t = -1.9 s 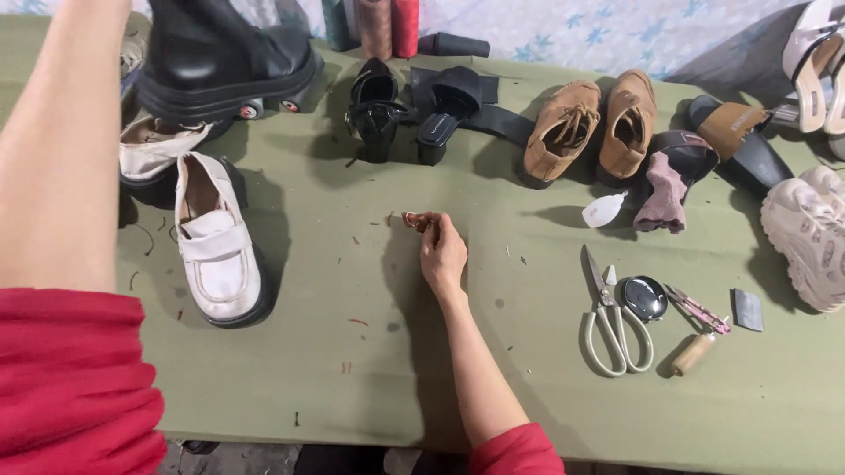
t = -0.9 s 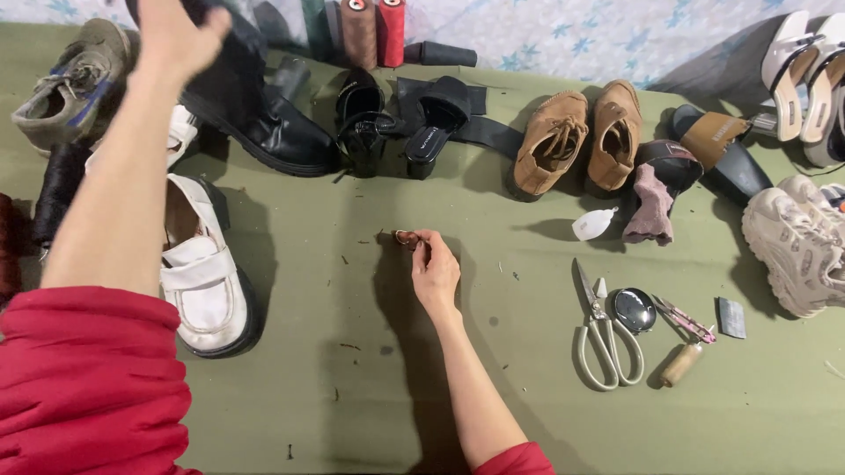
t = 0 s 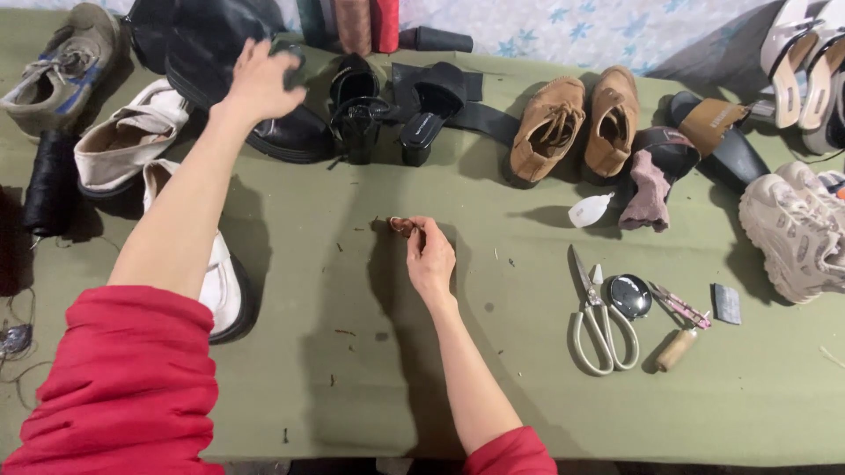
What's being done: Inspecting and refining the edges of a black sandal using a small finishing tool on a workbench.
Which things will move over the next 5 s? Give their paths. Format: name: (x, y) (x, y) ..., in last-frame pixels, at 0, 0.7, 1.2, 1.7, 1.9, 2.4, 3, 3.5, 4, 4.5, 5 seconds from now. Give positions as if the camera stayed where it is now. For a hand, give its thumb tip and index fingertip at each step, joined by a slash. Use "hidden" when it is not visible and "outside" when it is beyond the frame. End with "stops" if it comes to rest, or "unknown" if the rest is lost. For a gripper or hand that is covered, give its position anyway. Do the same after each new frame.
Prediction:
glossy black heeled slide sandal: (429, 111) (431, 108) (427, 176) (381, 205) (403, 219) (427, 232) (418, 234) (411, 231) (397, 228) stops
small brown finishing pad: (401, 226) (407, 219) (457, 205) (467, 224) (453, 222) hidden hidden (452, 219) (540, 259) (511, 297) (650, 287)
left hand: (303, 93)/(298, 64) (428, 148)/(413, 112) (369, 218)/(383, 218) (335, 273)/(349, 236) (365, 288)/(361, 237) (383, 302)/(388, 254) (384, 286)/(377, 268) (378, 278)/(368, 263) stops
right hand: (420, 230)/(411, 226) (421, 223)/(412, 218) (472, 222)/(466, 212) (488, 220)/(471, 218) (465, 216)/(460, 211) (472, 212)/(460, 206) (462, 214)/(454, 201) (460, 217)/(458, 208) (549, 266)/(545, 255) (524, 298)/(509, 290) (655, 299)/(648, 276)

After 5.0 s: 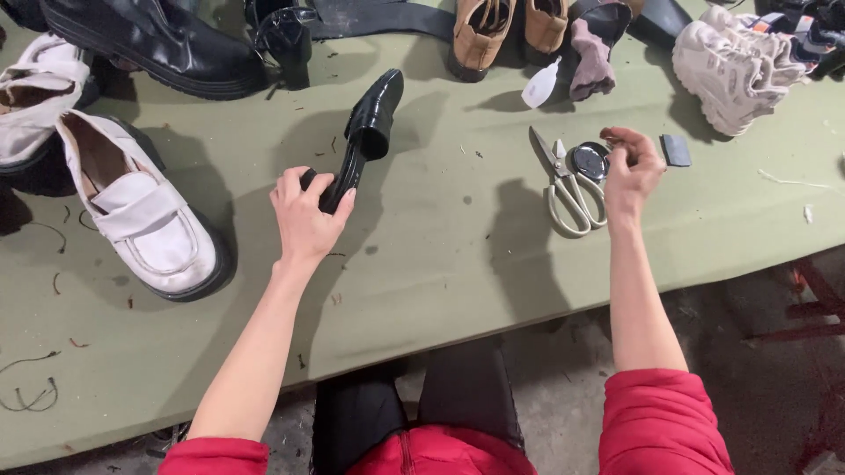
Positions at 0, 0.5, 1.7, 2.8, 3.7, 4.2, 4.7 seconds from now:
glossy black heeled slide sandal: (362, 140) (361, 142) (391, 150) (341, 132) (351, 145) (344, 139) (355, 142)
small brown finishing pad: (611, 139) (557, 129) (600, 155) (366, 110) (365, 101) (382, 117) (384, 107)
left hand: (352, 193)/(332, 184) (352, 193)/(334, 187) (366, 195)/(357, 187) (336, 185)/(322, 178) (344, 192)/(332, 181) (339, 188)/(323, 182) (347, 192)/(332, 185)
right hand: (617, 149)/(608, 127) (562, 134)/(550, 120) (605, 161)/(600, 148) (385, 120)/(370, 101) (379, 114)/(370, 94) (385, 128)/(387, 110) (387, 123)/(389, 110)

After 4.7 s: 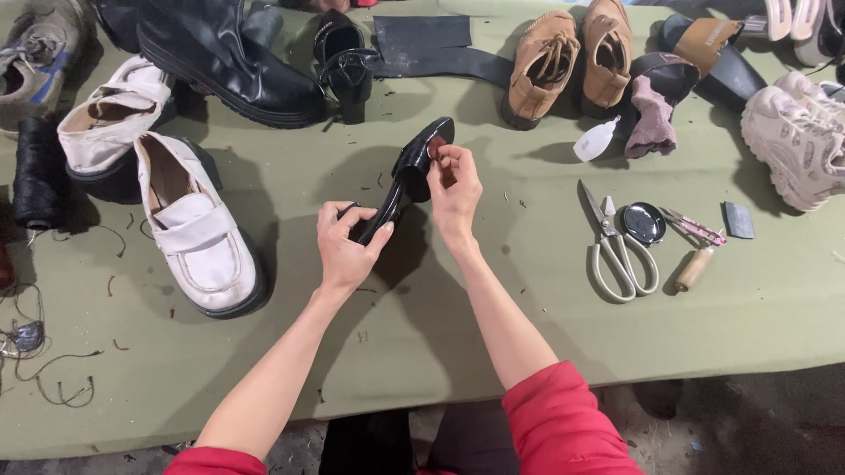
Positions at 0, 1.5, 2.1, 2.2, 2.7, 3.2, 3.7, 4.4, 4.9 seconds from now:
small brown finishing pad: (437, 149) (452, 152) (464, 152) (463, 156) (464, 154) (452, 167) (448, 158) (431, 155) (472, 162)
left hand: (390, 228)/(376, 220) (376, 209)/(375, 207) (382, 212)/(380, 212) (383, 214)/(381, 214) (396, 229)/(387, 225) stops
right hand: (437, 164)/(441, 153) (453, 164)/(456, 154) (468, 158)/(472, 141) (465, 158)/(467, 142) (463, 161)/(464, 146) (453, 168)/(452, 156) (448, 168)/(448, 153) (434, 169)/(434, 156) (474, 168)/(473, 157)

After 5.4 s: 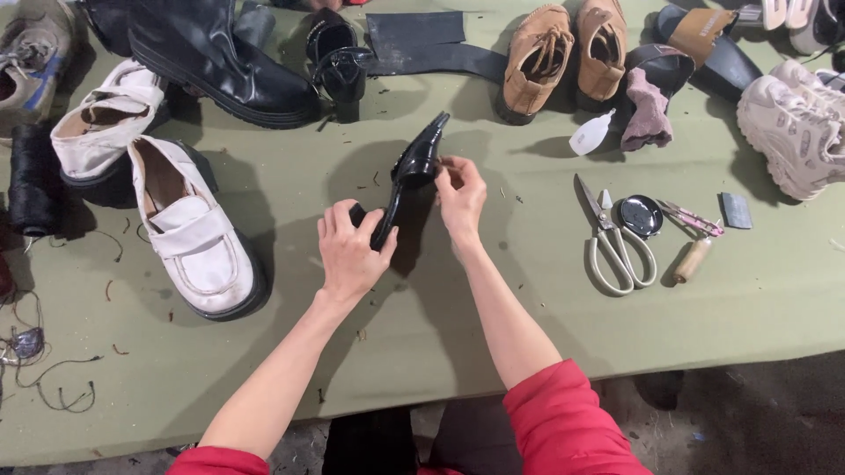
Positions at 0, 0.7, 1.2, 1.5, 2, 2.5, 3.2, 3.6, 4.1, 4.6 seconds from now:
small brown finishing pad: (442, 169) (440, 160) (443, 144) (445, 164) (444, 159) (451, 154) (444, 172) (445, 173) (460, 170) (463, 173)
left hand: (391, 228)/(378, 217) (395, 230)/(376, 221) (394, 233)/(378, 222) (394, 232)/(378, 223) (395, 233)/(377, 225) (394, 233)/(377, 225) (394, 231)/(377, 223) (394, 234)/(376, 223) (391, 232)/(377, 226) (370, 213)/(373, 223)
right hand: (441, 169)/(442, 162) (434, 167)/(434, 158) (442, 156)/(441, 143) (443, 170)/(442, 159) (441, 166)/(440, 154) (452, 159)/(449, 146) (444, 183)/(442, 170) (450, 183)/(445, 172) (463, 178)/(460, 169) (470, 174)/(467, 166)

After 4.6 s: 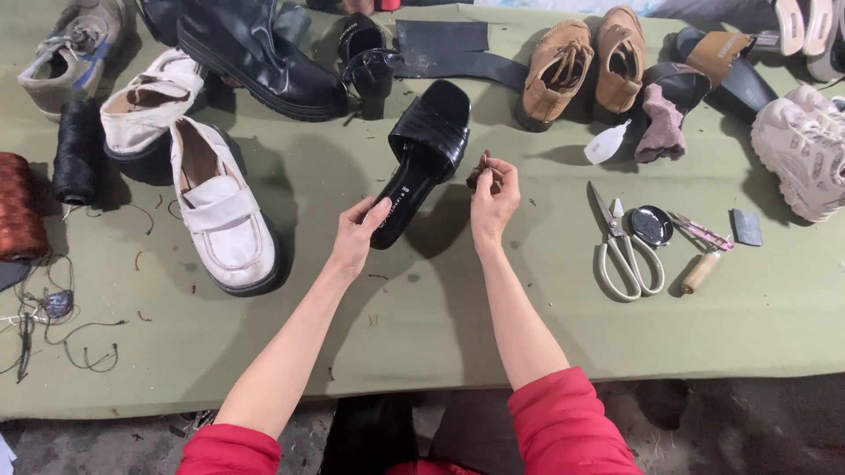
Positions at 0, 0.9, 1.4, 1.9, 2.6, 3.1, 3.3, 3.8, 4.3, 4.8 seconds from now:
glossy black heeled slide sandal: (421, 161) (437, 194) (433, 188) (428, 188) (426, 190) (427, 185) stops
small brown finishing pad: (482, 170) (490, 199) (507, 198) (614, 216) (643, 225) (648, 213) (637, 218) (664, 205) (662, 216) (601, 206)
left hand: (391, 202)/(392, 212) (415, 233)/(388, 202) (410, 223)/(388, 200) (400, 220)/(386, 201) stops
right hand: (488, 172)/(487, 164) (499, 198)/(495, 193) (519, 199)/(515, 194) (626, 232)/(626, 216) (649, 227)/(643, 220) (655, 214)/(647, 206) (638, 218)/(634, 209) (657, 213)/(656, 199) (666, 222)/(659, 212) (602, 204)/(592, 193)

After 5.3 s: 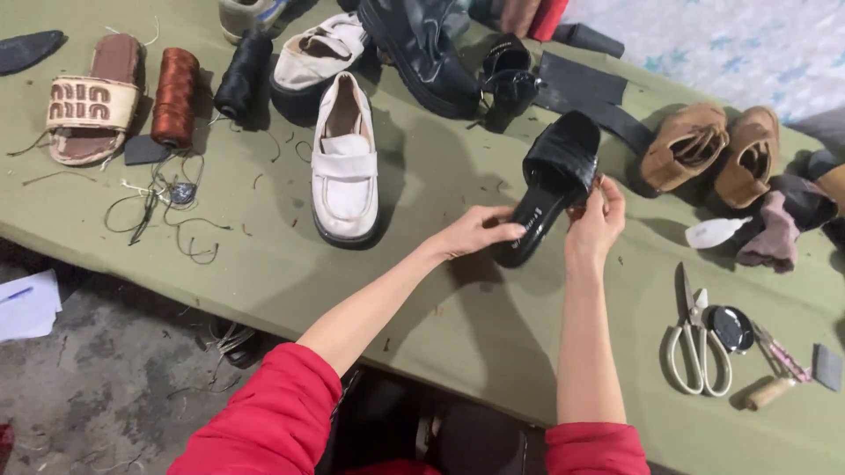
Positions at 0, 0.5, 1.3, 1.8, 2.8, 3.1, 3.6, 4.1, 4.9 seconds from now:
glossy black heeled slide sandal: (551, 185) (542, 193) (540, 182) (527, 180) (534, 174) (532, 169) (529, 174) (511, 164) (512, 178)
small brown finishing pad: (590, 193) (586, 173) (579, 163) (547, 141) (576, 167) (566, 175) (564, 152) (571, 144) (553, 147)
left hand: (523, 233)/(527, 219) (525, 235)/(513, 240) (525, 239)/(508, 243) (523, 236)/(498, 240) (516, 226)/(505, 233) (517, 221)/(510, 232) (517, 230)/(501, 238) (498, 221)/(487, 222) (497, 235)/(484, 236)
right hand: (595, 190)/(601, 181) (595, 171)/(592, 159) (574, 157)/(576, 140) (546, 153)/(553, 132) (578, 174)/(579, 164) (569, 175)/(566, 164) (564, 161)/(569, 140) (573, 154)/(585, 130) (557, 164)/(554, 150)

